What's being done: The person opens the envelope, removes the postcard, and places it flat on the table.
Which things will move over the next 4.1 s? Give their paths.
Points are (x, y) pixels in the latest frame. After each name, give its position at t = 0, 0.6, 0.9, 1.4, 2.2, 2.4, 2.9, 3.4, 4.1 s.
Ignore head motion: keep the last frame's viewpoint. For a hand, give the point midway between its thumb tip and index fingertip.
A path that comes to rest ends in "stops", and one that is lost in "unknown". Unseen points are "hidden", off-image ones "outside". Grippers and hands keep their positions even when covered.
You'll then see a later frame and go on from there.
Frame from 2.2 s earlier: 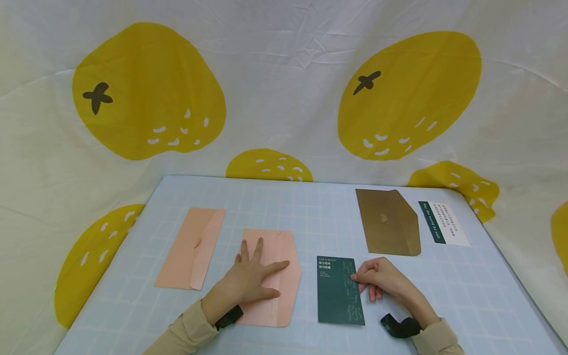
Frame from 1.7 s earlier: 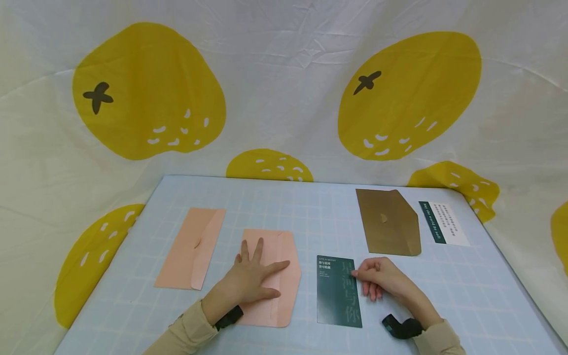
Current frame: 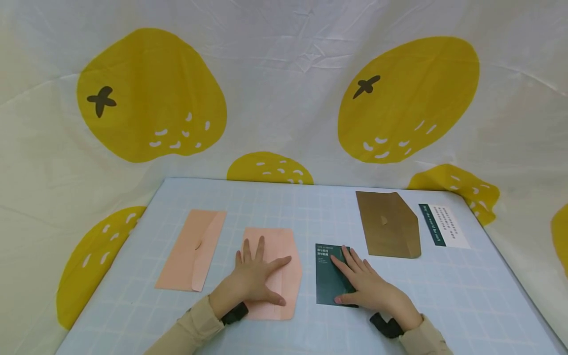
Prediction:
pink envelope: (271, 272) (275, 251) (277, 241) hidden hidden hidden (284, 216) stops
green postcard with small text and line drawing: (336, 274) (334, 254) (332, 244) (331, 231) (333, 220) stops
right hand: (333, 281) (330, 259) (329, 248) (328, 234) (331, 222) stops

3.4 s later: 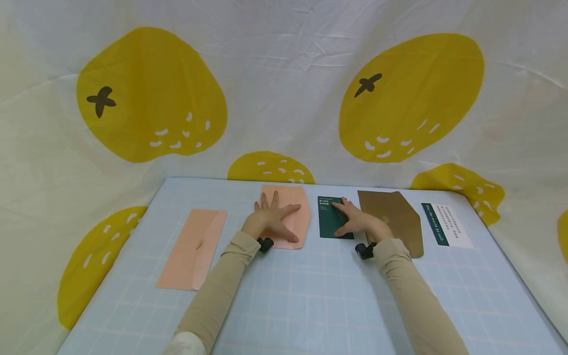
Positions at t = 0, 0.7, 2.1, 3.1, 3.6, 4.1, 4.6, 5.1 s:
pink envelope: (193, 248) (193, 248) (193, 248) (193, 248) (191, 252) (192, 261) (194, 274) (198, 284)
left hand: (297, 222) (298, 224) (183, 252) (183, 256) (184, 261) (183, 271) (187, 285) (191, 293)
right hand: (333, 219) (333, 221) (208, 279) (197, 292) (198, 298) (201, 310) (208, 328) (214, 342)

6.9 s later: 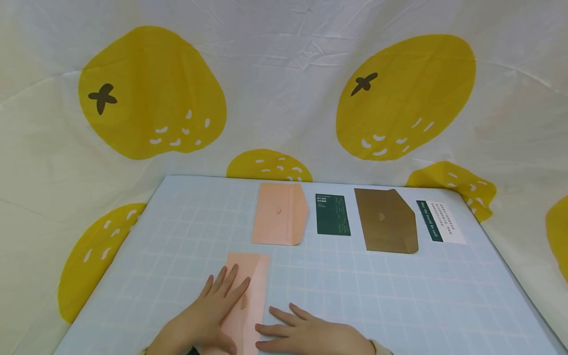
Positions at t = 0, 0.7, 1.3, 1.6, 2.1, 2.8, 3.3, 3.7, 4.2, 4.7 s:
pink envelope: (237, 309) (262, 306) stops
left hand: (241, 318) (266, 314) (269, 312) (268, 313) (267, 313) (264, 314) (264, 324) stops
right hand: outside (292, 350) (275, 315) (273, 318) (268, 318) (268, 317) (268, 317) (267, 318) (267, 319) (275, 314)

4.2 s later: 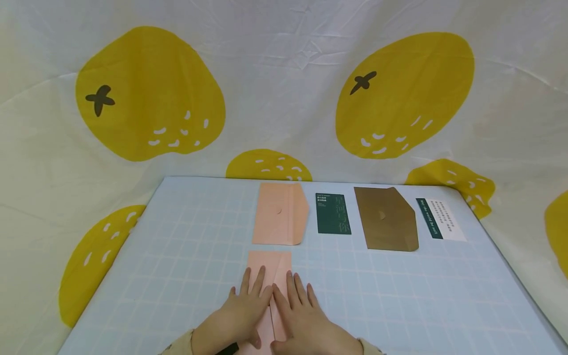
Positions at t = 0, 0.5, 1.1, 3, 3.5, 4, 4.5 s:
left hand: (265, 321) (265, 325) (267, 326) (278, 320) (283, 314) (291, 306) (289, 302)
right hand: (269, 319) (277, 315) (299, 308) unknown

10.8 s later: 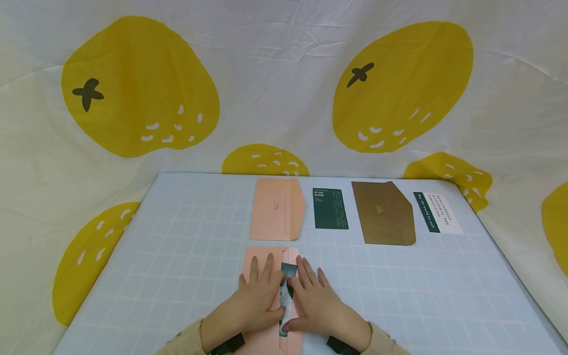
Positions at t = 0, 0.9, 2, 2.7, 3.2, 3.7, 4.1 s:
left hand: (284, 296) (285, 299) (284, 308) stops
right hand: (285, 306) (296, 313) (295, 303) (296, 302) (297, 280) stops

